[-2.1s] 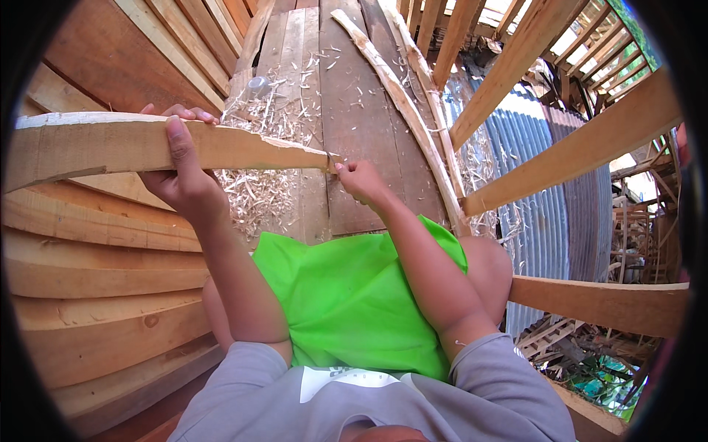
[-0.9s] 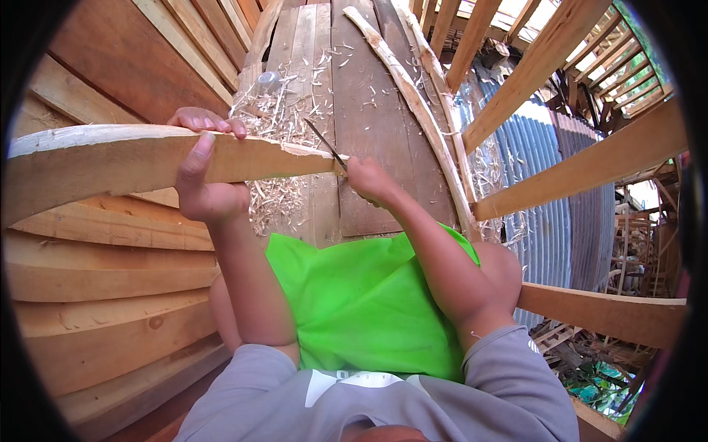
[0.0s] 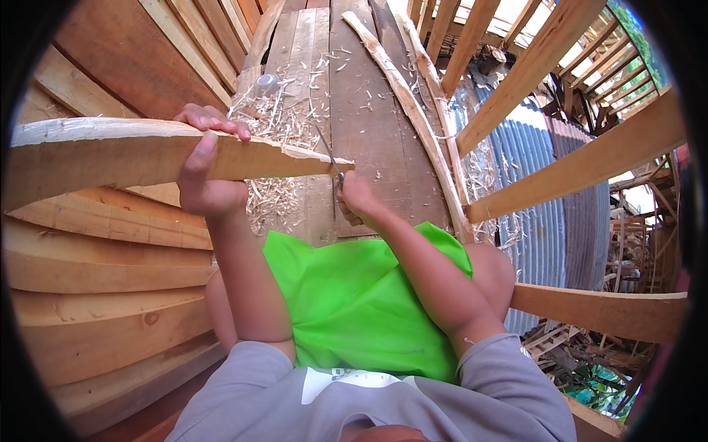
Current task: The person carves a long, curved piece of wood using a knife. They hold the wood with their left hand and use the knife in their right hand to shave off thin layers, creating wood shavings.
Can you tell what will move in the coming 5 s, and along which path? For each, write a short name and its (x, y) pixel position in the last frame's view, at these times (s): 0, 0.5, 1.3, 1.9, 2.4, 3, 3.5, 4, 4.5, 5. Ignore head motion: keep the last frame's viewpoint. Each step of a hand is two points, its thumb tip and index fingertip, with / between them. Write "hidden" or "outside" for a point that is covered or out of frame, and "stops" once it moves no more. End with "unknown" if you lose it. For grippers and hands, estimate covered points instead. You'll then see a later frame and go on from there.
knife: (334, 168) (334, 165) (340, 176) (331, 199) (328, 202) (324, 200) (325, 193) (339, 159) (340, 174) (334, 180)
left hand: (206, 143)/(203, 125) (206, 153)/(204, 135) (221, 170)/(224, 141) (213, 171)/(212, 143) (213, 172)/(212, 144) (209, 172)/(210, 143) (201, 151)/(199, 131) (210, 149)/(208, 128) stops
right hand: (346, 177)/(346, 194) (346, 176)/(344, 195) (345, 190)/(336, 205) (330, 218)/(322, 232) (329, 222)/(320, 238) (323, 221)/(312, 236) (328, 212)/(319, 232) (344, 171)/(348, 184) (332, 196)/(343, 209) (328, 206)/(331, 223)

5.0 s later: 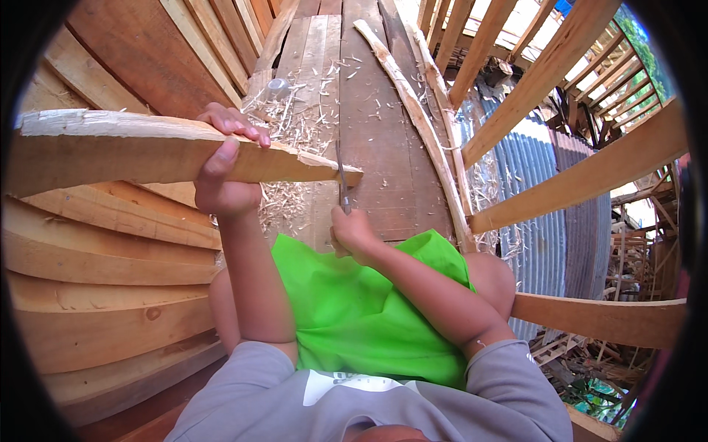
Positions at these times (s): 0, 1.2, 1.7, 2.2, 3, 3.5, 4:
knife: (342, 186) (342, 164) (339, 168) (341, 174) (350, 168) (350, 174) (330, 173)
left hand: (227, 150)/(225, 130) (230, 149)/(226, 132) (225, 156)/(225, 134) (226, 161)/(226, 139) (224, 146)/(223, 127) (225, 165)/(229, 138) (219, 176)/(227, 147)
right hand: (335, 212)/(337, 228) (346, 178)/(348, 194) (354, 177)/(348, 203) (354, 175)/(353, 198) (365, 175)/(364, 197) (361, 174)/(359, 197) (347, 167)/(347, 194)

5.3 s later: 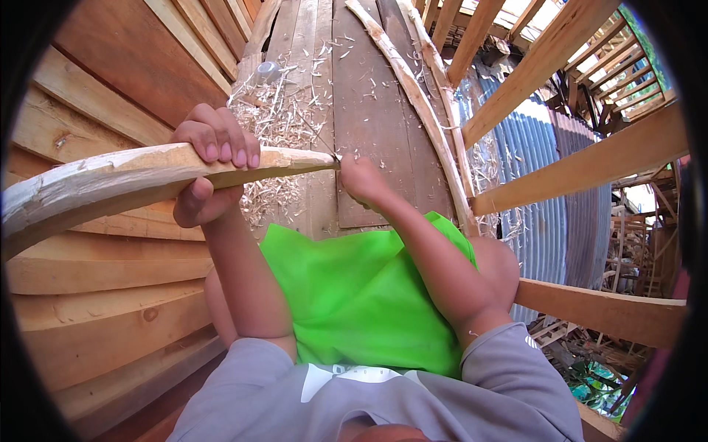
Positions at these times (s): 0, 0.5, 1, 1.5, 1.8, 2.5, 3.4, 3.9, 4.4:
long curved piece of wood: (177, 167) (181, 153) (177, 157) (178, 154) (179, 155) (181, 157) (173, 152) (180, 147) (186, 148)
knife: (335, 159) (349, 156) (345, 157) (330, 156) (350, 155) (296, 152) (334, 152) (319, 143) (305, 140)
left hand: (200, 192)/(208, 158) (199, 164)/(200, 130) stops
right hand: (348, 155)/(349, 180) (357, 153)/(353, 176) (357, 159)/(352, 181) (345, 150)/(342, 175) (361, 158)/(357, 180) (321, 146)/(320, 181) (353, 154)/(351, 183) (337, 142)/(336, 176) (326, 141)/(322, 179)

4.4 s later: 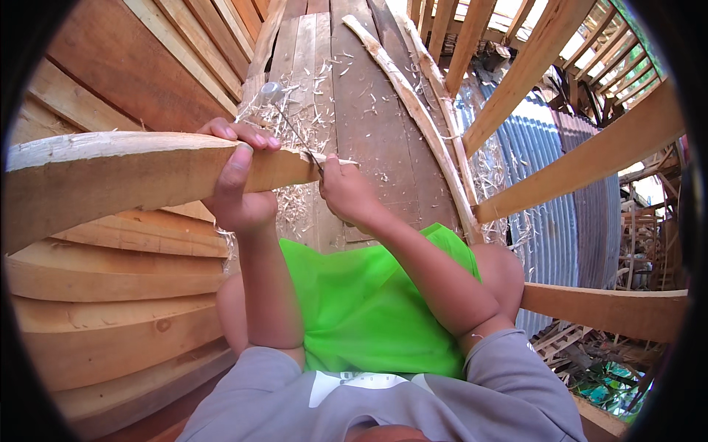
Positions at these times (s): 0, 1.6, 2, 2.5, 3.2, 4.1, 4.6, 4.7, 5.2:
long curved piece of wood: (197, 167) (183, 168) (185, 165) (187, 166) (192, 169) (202, 161) (203, 167) (201, 170) (199, 175)
knife: (311, 156) (305, 162) (309, 156) (310, 156) (297, 162) (334, 160) (354, 165) (337, 169) (368, 171)
left hand: (237, 157)/(228, 131) (212, 143)/(198, 132) (226, 137)/(212, 129) (228, 142)/(211, 129) (222, 146)/(209, 131) (229, 146)/(216, 128) (228, 165)/(223, 137) (224, 173)/(220, 146) (216, 192)/(215, 163)
right hand: (331, 157)/(329, 193) (326, 163)/(323, 188) (332, 155)/(328, 184) (332, 154)/(334, 185) (328, 156)/(329, 189) (347, 157)/(345, 185) (360, 162)/(358, 186) (354, 162)/(353, 184) (365, 170)/(369, 185)

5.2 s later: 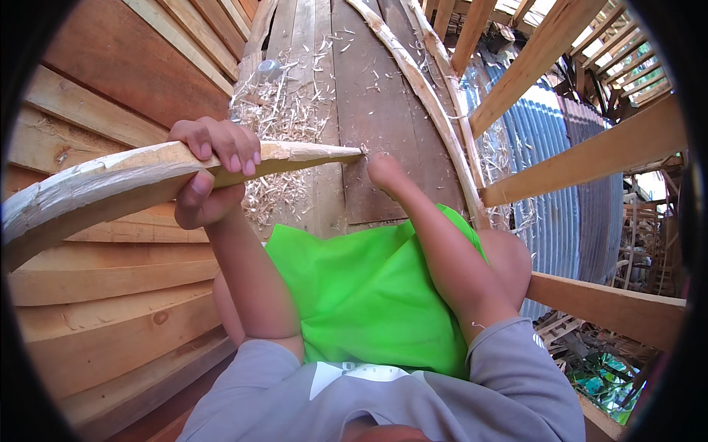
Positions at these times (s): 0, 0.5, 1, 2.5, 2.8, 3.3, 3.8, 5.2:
long curved piece of wood: (180, 169) (175, 174) (183, 179) (175, 183) (174, 171) (176, 158) (161, 167) (134, 202)
knife: (364, 154) (329, 152) (349, 155) (345, 160) (350, 154) (400, 140) (396, 162) (380, 151)
left hand: (198, 186)/(197, 154) (195, 188)/(193, 158) (191, 204)/(192, 173) (199, 195)/(198, 164) (198, 189)/(200, 149) (224, 146)/(198, 106) (162, 121)/(162, 119) (116, 161)/(118, 153)
right hand: (361, 152)/(366, 168) (350, 151)/(349, 177) (357, 161)/(357, 177) (362, 160)/(361, 180) (362, 157)/(364, 176) (397, 154)/(401, 162) (395, 185)/(399, 183) (383, 177)/(385, 174)

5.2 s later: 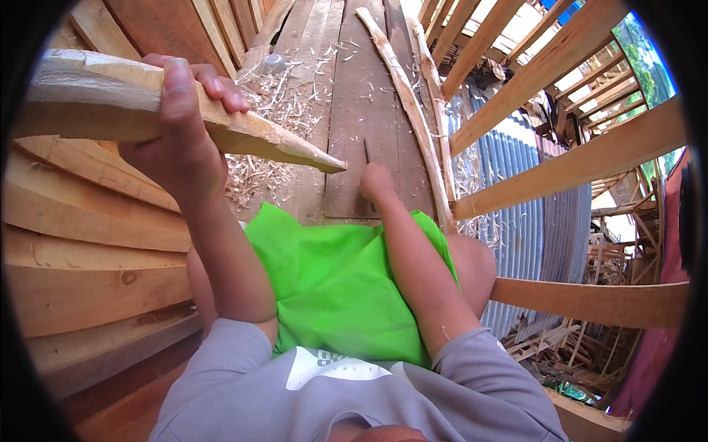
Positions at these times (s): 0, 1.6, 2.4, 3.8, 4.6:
long curved piece of wood: (177, 108) (154, 120) hidden (161, 135) (164, 130)
knife: (367, 156) hidden hidden (357, 217) (371, 139)
left hand: (183, 61)/(179, 60) (163, 79)/(164, 64) unknown
right hand: (366, 180)/(368, 178) (343, 183)/(343, 181) (389, 184)/(389, 177) (338, 201)/(341, 195) (374, 151)/(380, 140)

